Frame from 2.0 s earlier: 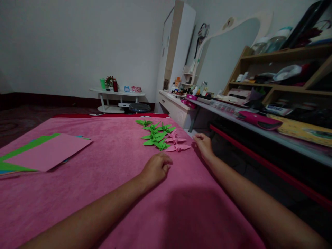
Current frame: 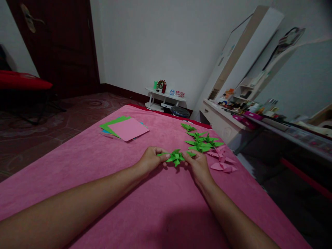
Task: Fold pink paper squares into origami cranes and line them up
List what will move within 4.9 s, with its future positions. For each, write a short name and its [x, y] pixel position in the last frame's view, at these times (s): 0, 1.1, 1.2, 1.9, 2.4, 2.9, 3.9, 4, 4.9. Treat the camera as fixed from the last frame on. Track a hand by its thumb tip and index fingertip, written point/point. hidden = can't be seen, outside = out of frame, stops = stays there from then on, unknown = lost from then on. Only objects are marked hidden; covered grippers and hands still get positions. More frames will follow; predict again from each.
left hand: [172, 155]/[171, 159] [166, 154]/[161, 159] [166, 154]/[162, 159] [166, 155]/[161, 161] [165, 154]/[160, 159] [167, 156]/[163, 161] [163, 155]/[160, 156] stops
right hand: [183, 152]/[183, 156] [183, 155]/[184, 162] [183, 155]/[184, 162] [184, 155]/[184, 160] [184, 155]/[185, 161] [182, 157]/[182, 162] [184, 158]/[187, 164] stops

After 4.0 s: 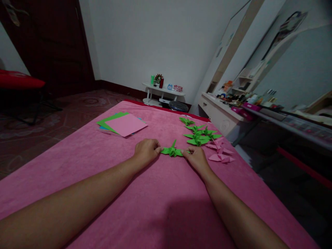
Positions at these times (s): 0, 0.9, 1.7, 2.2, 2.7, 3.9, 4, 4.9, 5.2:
green origami crane: [172, 151] [172, 152] [198, 146] [200, 148] [200, 148] [199, 148] stops
left hand: [163, 149]/[159, 149] [162, 149]/[158, 151] [187, 144]/[182, 150] [191, 145]/[187, 148] [193, 143]/[187, 147] [186, 137]/[184, 139] stops
right hand: [182, 151]/[186, 156] [183, 151]/[185, 156] [212, 145]/[214, 149] [214, 146]/[214, 147] [216, 145]/[217, 145] [166, 176]/[167, 176] [166, 176]/[167, 176] [210, 138]/[207, 138] [205, 150]/[201, 144]

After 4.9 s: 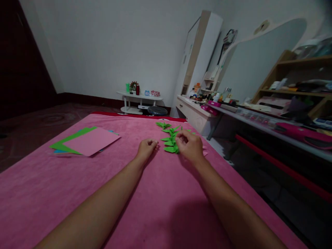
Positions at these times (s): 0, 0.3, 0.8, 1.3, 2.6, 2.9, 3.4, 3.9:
green origami crane: [174, 149] [173, 149] [174, 147] [181, 147] [182, 160] [180, 160] [177, 160] [180, 136]
left hand: [160, 141]/[159, 145] [159, 141]/[158, 145] [158, 141]/[158, 145] [159, 141]/[158, 145] [159, 141]/[158, 146] [159, 141]/[158, 146] [158, 140]/[159, 143] [171, 114]/[164, 130]
right hand: [178, 139]/[176, 139] [179, 150]/[175, 145] [179, 146]/[175, 145] [184, 145]/[182, 142] [183, 154]/[181, 151] [184, 154]/[179, 151] [181, 154]/[176, 151] [189, 138]/[188, 136]

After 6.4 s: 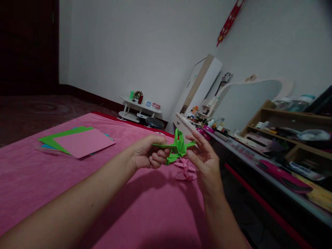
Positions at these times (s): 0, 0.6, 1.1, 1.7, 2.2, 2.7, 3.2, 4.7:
green origami crane: [179, 147] [180, 148] [181, 147] [181, 146] [180, 147] [178, 148] [166, 161] [170, 168]
left hand: [167, 146]/[165, 151] [175, 138]/[164, 146] [172, 137]/[163, 145] [171, 138]/[161, 145] [171, 138]/[161, 145] [168, 143]/[168, 142] [154, 161]/[157, 161] [152, 163]/[155, 164]
right hand: [189, 151]/[194, 136] [194, 148]/[194, 148] [196, 147]/[196, 147] [195, 147]/[197, 148] [195, 147]/[195, 148] [190, 150]/[191, 149] [178, 166]/[174, 167] [199, 159]/[196, 156]

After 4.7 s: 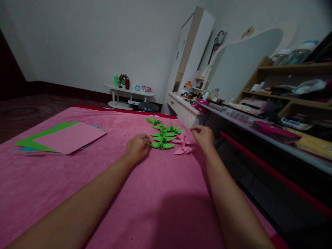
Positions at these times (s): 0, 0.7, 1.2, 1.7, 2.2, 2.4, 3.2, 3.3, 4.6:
pink origami crane: [184, 150] [185, 150] [184, 141] [176, 143] [177, 140] [177, 139] [187, 150] stops
right hand: [194, 132]/[192, 130] [190, 148]/[193, 150] [193, 139]/[194, 140] [183, 139]/[185, 143] [185, 139]/[185, 142] [185, 139]/[185, 141] [193, 147]/[193, 144] [194, 148]/[194, 146] [189, 152]/[193, 153]

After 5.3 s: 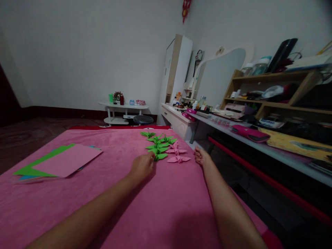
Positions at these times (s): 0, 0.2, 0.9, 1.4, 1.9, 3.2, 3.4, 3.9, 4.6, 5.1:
left hand: [154, 160]/[153, 158] [125, 157]/[125, 155] [97, 170]/[98, 168] [96, 171]/[98, 168] [96, 172]/[99, 169] [95, 172]/[99, 169] [96, 173]/[98, 170] [102, 170]/[100, 169] unknown
right hand: [189, 144]/[192, 152] [180, 130]/[177, 138] [95, 173]/[97, 173] [96, 173]/[96, 174] [95, 174]/[95, 175] [94, 177]/[93, 179] [90, 162]/[89, 165] unknown

